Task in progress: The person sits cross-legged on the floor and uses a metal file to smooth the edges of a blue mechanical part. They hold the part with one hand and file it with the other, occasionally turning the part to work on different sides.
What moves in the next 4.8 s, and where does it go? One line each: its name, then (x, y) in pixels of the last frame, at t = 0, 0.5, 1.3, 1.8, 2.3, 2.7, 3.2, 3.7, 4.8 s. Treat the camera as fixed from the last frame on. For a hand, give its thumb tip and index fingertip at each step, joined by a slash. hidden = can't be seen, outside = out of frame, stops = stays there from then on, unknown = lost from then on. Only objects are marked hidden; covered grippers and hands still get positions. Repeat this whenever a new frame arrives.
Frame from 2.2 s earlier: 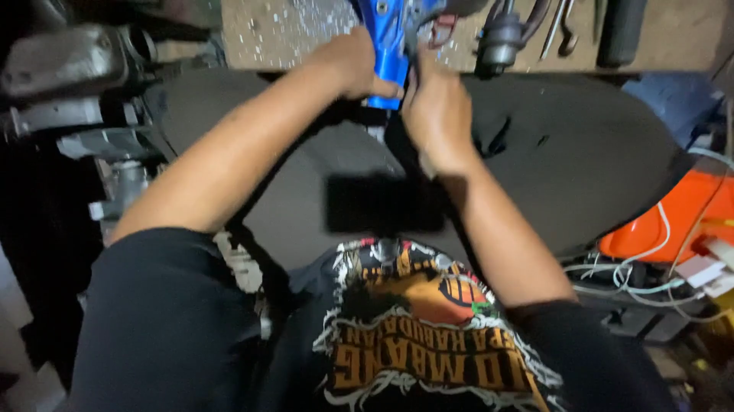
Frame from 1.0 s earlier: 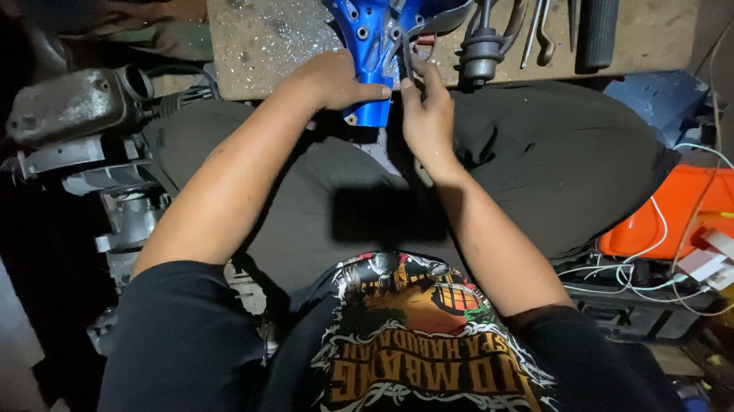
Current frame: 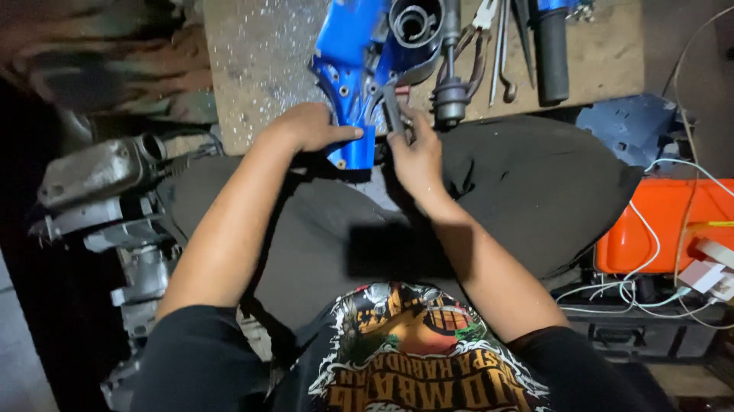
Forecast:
blue metal handlebar housing: (365, 57) (377, 47) (378, 37) (373, 39) (370, 40) (370, 43) stops
left hand: (368, 138)/(329, 137) (345, 66)/(288, 54) (353, 57)/(317, 52) (352, 52)/(320, 44) (351, 53)/(318, 42) (356, 53)/(323, 53) (353, 53)/(322, 42) (351, 53)/(324, 49) (353, 55)/(326, 52)
right hand: (391, 133)/(401, 105) (389, 136)/(395, 105) (403, 129)/(407, 104) (402, 131)/(404, 108) (399, 129)/(396, 97) stops

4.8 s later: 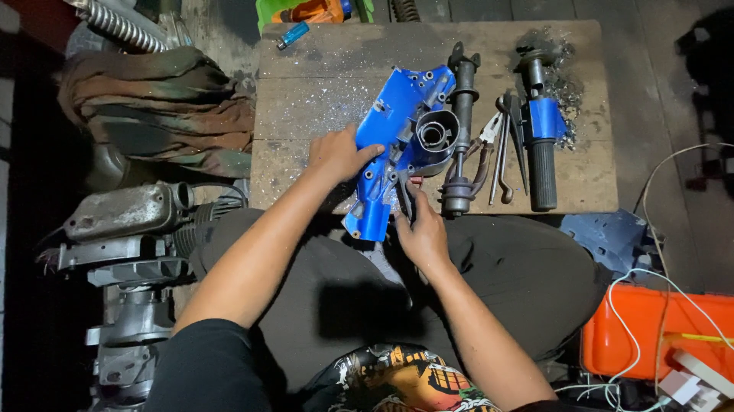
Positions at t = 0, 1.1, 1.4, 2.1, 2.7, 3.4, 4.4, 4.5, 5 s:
blue metal handlebar housing: (396, 143) (393, 147) (390, 152) (380, 158) (384, 153) stops
flat metal file: (405, 200) (404, 204) (402, 206) (400, 206) (402, 199) (390, 200) (401, 199) stops
left hand: (381, 149)/(357, 142) (377, 148)/(352, 140) (376, 155)/(349, 147) (369, 167)/(342, 157) (388, 155)/(350, 122) (390, 151)/(347, 112) (388, 151)/(353, 121) (388, 150)/(351, 116) (388, 150)/(350, 111)
right hand: (400, 214)/(408, 183) (400, 218)/(406, 187) (392, 219)/(400, 192) (389, 217)/(400, 189) (400, 209)/(403, 189) (390, 208)/(392, 186) (402, 211)/(403, 194) stops

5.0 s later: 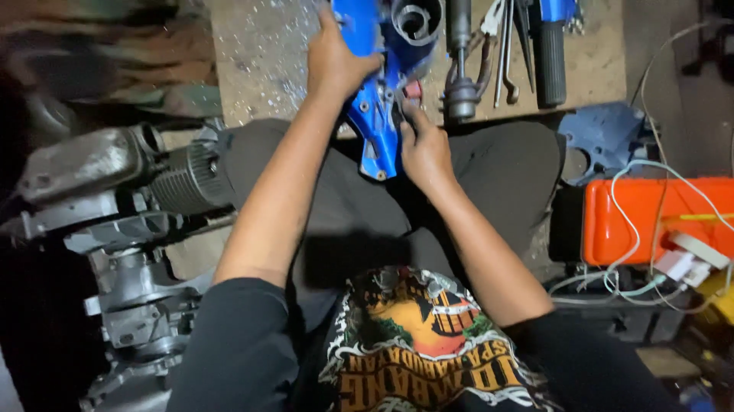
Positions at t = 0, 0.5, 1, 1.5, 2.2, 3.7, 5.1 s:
flat metal file: (404, 112) (401, 112) (405, 108) (404, 105) (402, 104) (414, 110) (411, 94)
left hand: (380, 55)/(330, 8) (380, 53)/(331, 14) (380, 56)/(335, 18) (381, 57)/(339, 20) (381, 56)/(333, 14) (379, 55)/(333, 15) (379, 57)/(347, 26)
right hand: (405, 124)/(403, 105) (402, 122)/(400, 98) (407, 122)/(405, 100) (410, 122)/(407, 93) (410, 127)/(404, 95) (419, 125)/(412, 101) (416, 103)/(409, 88)

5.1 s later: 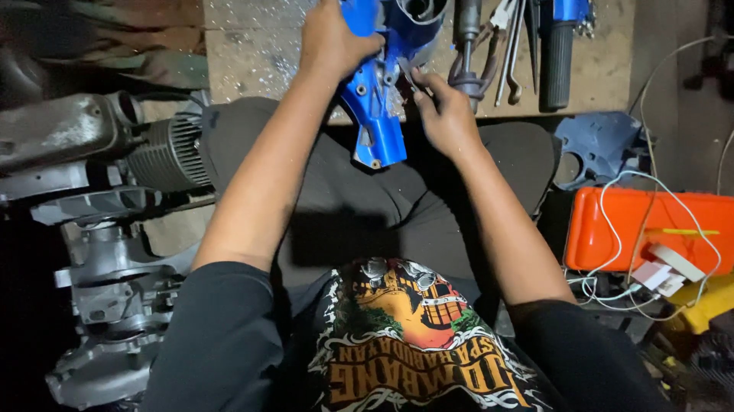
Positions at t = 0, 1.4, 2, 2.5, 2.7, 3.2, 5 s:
right hand: (417, 92)/(411, 75) (407, 102)/(403, 74) (405, 102)/(404, 76) (409, 103)/(406, 68) (407, 100)/(406, 74) stops

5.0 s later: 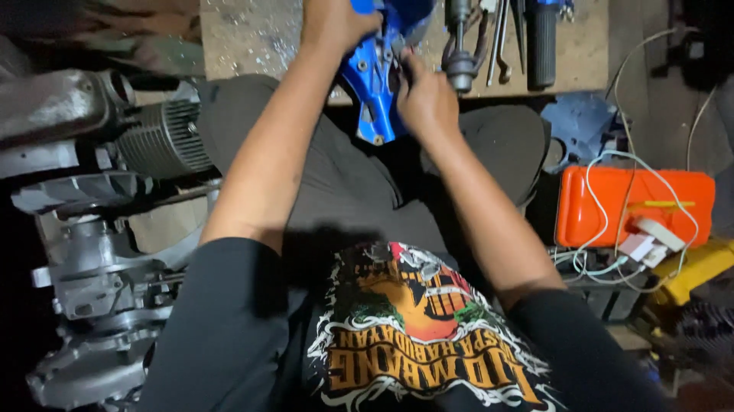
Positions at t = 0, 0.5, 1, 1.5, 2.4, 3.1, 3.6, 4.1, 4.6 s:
blue metal handlebar housing: hidden hidden hidden (386, 16) outside stops
flat metal file: (403, 65) (403, 61) (404, 38) (408, 58) (576, 66) (609, 27) (626, 27) (644, 9) (643, 27)
right hand: (404, 76)/(403, 53) (414, 78)/(406, 44) (405, 58)/(406, 28) (412, 77)/(412, 50) (565, 48)/(567, 59) (618, 29)/(593, 35) (642, 29)/(607, 41) (650, 19)/(611, 25) (639, 35)/(627, 29)

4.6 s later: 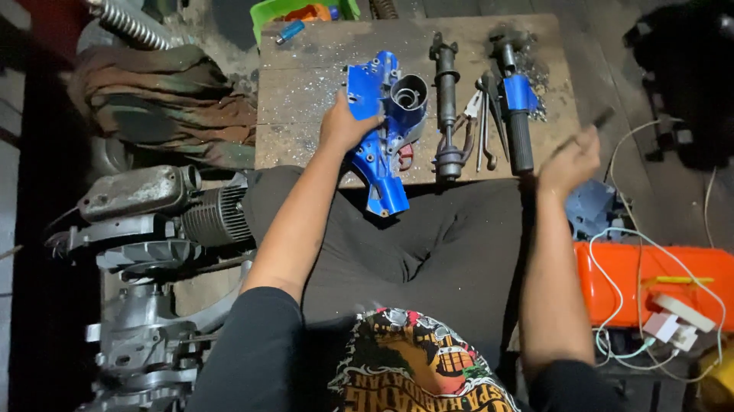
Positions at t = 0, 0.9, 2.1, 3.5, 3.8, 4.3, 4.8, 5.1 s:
flat metal file: (587, 132) (601, 149) (601, 133) (551, 148) (464, 165) (414, 162) (402, 159) (404, 151)
left hand: (383, 119)/(347, 95) (381, 119)/(350, 99) (383, 120)/(349, 95) (374, 120)/(348, 106) (374, 119)/(350, 108) (375, 113)/(345, 104) (380, 114)/(355, 114) (380, 116)/(358, 114)
right hand: (584, 138)/(576, 133) (608, 146)/(602, 138) (607, 133)/(588, 131) (547, 148)/(535, 167) (457, 162)/(461, 167) (414, 175)/(414, 153) (410, 178)/(406, 150) (412, 177)/(407, 146)

